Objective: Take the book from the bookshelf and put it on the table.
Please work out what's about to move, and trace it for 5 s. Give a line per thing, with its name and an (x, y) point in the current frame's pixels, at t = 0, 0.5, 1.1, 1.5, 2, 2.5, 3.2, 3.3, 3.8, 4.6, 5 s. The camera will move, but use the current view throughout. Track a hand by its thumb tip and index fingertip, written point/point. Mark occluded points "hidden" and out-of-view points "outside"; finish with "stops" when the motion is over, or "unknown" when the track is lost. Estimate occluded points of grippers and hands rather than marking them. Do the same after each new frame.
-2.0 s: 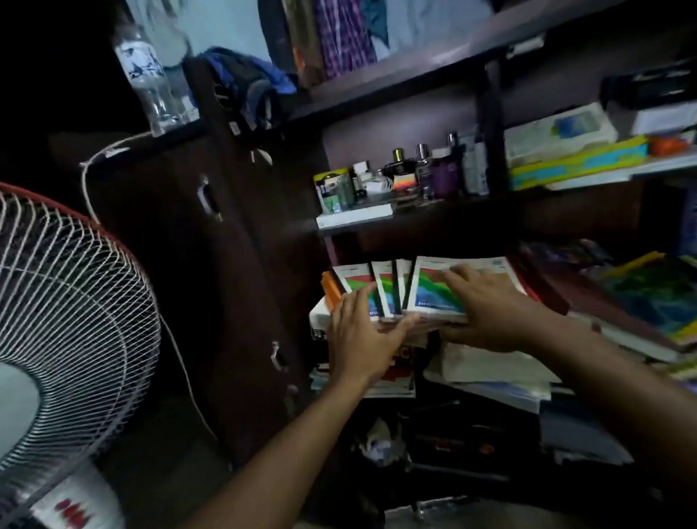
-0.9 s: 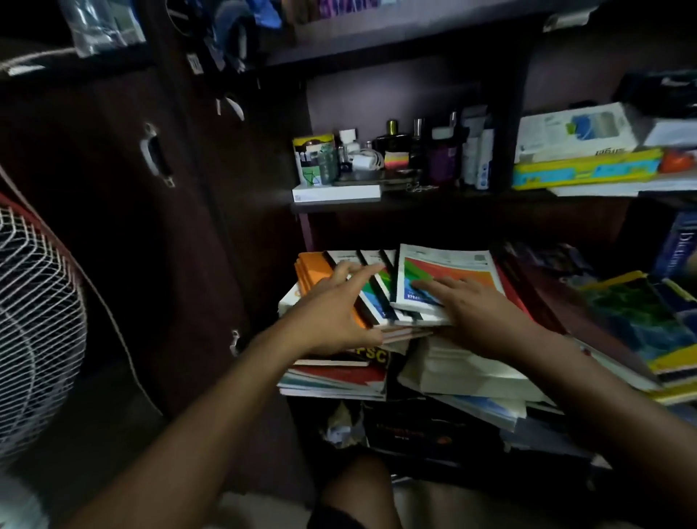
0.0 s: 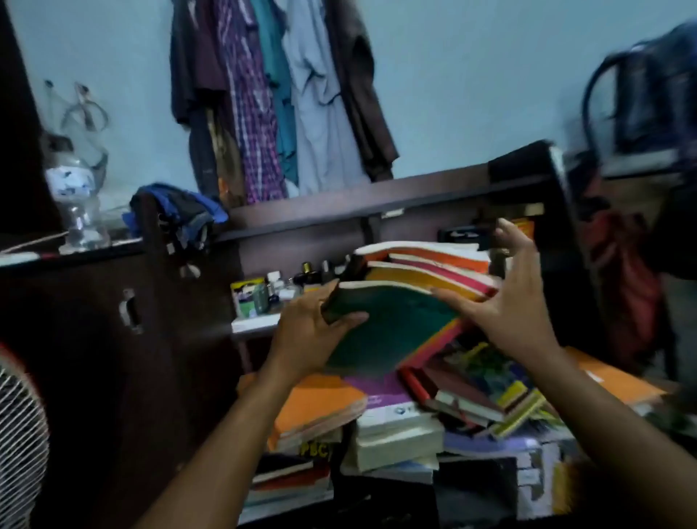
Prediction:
teal notebook: (387, 325) outside outside outside outside hidden hidden hidden hidden hidden hidden
bright orange notebook: (430, 254) outside outside outside outside outside stops
pink notebook: (446, 274) outside hidden hidden hidden outside outside outside outside outside outside
yellow notebook: (414, 278) outside hidden hidden hidden hidden hidden hidden hidden hidden hidden
left hand: (367, 311)/(361, 286) outside outside outside outside outside unknown
right hand: (440, 289)/(496, 225) outside outside outside outside unknown

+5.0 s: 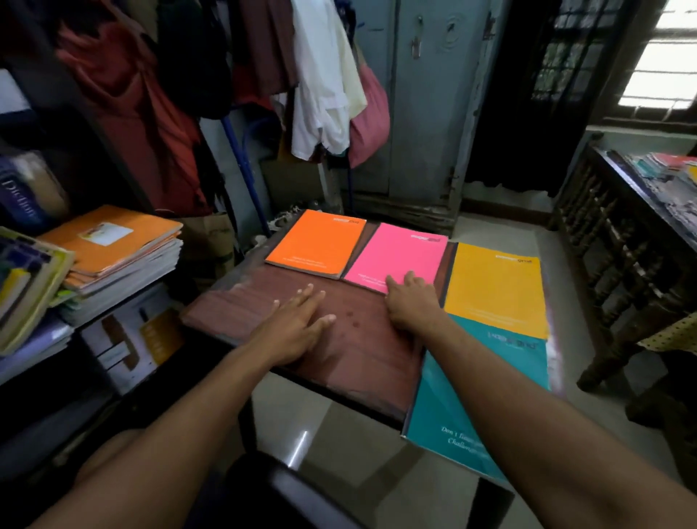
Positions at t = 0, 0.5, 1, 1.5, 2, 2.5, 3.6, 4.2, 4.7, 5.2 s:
orange covered notebook with label: hidden hidden hidden hidden hidden hidden (246, 316) (256, 315) (226, 328) (226, 328)
orange covered notebook: hidden hidden hidden hidden hidden hidden (329, 350) (355, 360) stops
orange covered notebook: hidden hidden hidden hidden (102, 351) (282, 310) (387, 345) (332, 213) (309, 243) hidden
left hand: (331, 315)/(322, 288) outside unknown
right hand: (392, 296)/(392, 277) outside unknown

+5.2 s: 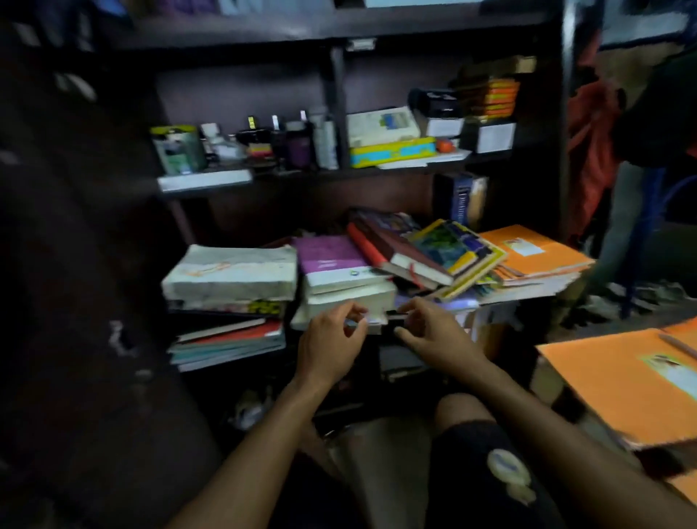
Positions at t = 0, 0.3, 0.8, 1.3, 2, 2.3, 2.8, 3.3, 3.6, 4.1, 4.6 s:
red lightbulb notebook: (240, 333) (240, 333) (219, 341) (207, 344) (171, 392) (172, 519) (344, 363) (654, 336) (665, 368) (693, 375) outside
left hand: (366, 321)/(365, 312) (253, 347)/(248, 335) (199, 336)/(177, 347) (199, 340)/(184, 338) (97, 414)/(92, 410) (86, 520)/(83, 497) (283, 334)/(275, 307) (600, 367)/(566, 327) (606, 369)/(586, 350) (629, 377)/(601, 353) outside
right hand: (396, 332)/(399, 317) (305, 361)/(303, 329) (253, 365)/(238, 325) (224, 365)/(218, 325) (207, 358)/(242, 329) (211, 478)/(231, 461) (358, 372)/(319, 379) (696, 344)/outside outside/(696, 379) outside outside

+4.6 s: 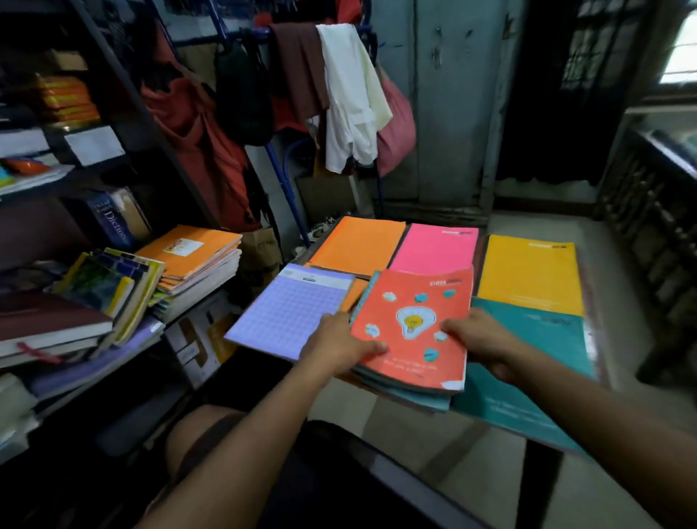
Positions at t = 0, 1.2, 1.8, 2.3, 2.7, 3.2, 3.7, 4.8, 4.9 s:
red lightbulb notebook: (414, 325) (556, 365) (493, 238) (466, 249) (533, 274) (526, 268) stops
purple checked notebook: (290, 311) (286, 311) (286, 311) (286, 311) (286, 311) (286, 311) (286, 311) (303, 313) (306, 315)
teal checked notebook with white header: hidden (408, 347) (408, 347) (408, 347) (408, 347) (408, 347) (408, 347) (403, 362) (402, 360)
teal checked notebook: hidden (476, 312) (521, 381) stops
teal checked notebook: hidden hidden (451, 192) (419, 236) (439, 250) (441, 249) (432, 249) stops
left hand: (393, 344)/(361, 328) (526, 383)/(487, 348) (454, 249)/(442, 226) (435, 269)/(411, 266) (471, 287)/(472, 274) (450, 281)/(450, 265) (378, 266)/(379, 260) (304, 307)/(290, 282) (292, 308)/(275, 287)
right hand: (443, 329)/(428, 321) (582, 359)/(612, 325) (528, 232)/(542, 208) (498, 239)/(496, 227) (573, 268)/(576, 249) (501, 271)/(504, 254) (431, 272)/(431, 259) (361, 296)/(369, 295) (359, 297)/(366, 293)

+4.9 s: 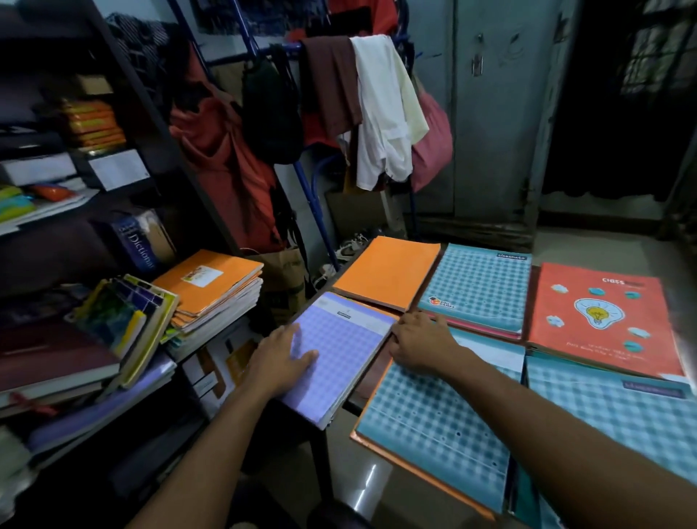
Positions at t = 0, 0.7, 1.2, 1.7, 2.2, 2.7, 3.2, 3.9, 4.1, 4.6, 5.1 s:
teal checked notebook with white header: (441, 420) (447, 404) (439, 401) (415, 403) stops
teal checked notebook: (615, 425) (615, 425) (615, 425) (612, 462) hidden hidden hidden hidden hidden hidden hidden
left hand: (315, 348)/(297, 321) (394, 475)/(407, 420) (441, 487)/(442, 413) (529, 515)/(554, 490) (199, 425)/(206, 398) outside outside outside outside outside outside
right hand: (391, 340)/(399, 333) (440, 369)/(456, 329) (482, 354)/(482, 326) (569, 412)/(572, 376) (237, 371)/(241, 348) outside outside outside outside outside outside

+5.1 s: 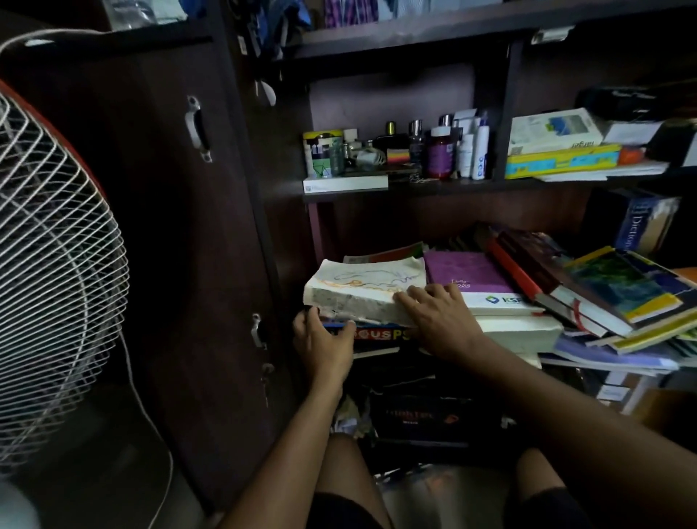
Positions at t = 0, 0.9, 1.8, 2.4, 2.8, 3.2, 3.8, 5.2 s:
thick white book with scribbles: (365, 287) (694, 372) outside hidden hidden hidden hidden hidden
purple diary with thick book beneath: (474, 280) (474, 280) (474, 280) (474, 280) (475, 280) (482, 276) (480, 281) outside
left hand: (349, 317)/(315, 305) (638, 355)/(622, 298) outside (535, 292)/(535, 279) (479, 281)/(454, 294) (480, 259)/(455, 286) (487, 286)/(463, 294) outside/(673, 375)
right hand: (402, 328)/(395, 290) outside/(685, 369) outside (575, 346)/(573, 308) (519, 371)/(533, 306) (517, 320)/(535, 302) (536, 297)/(532, 308) outside

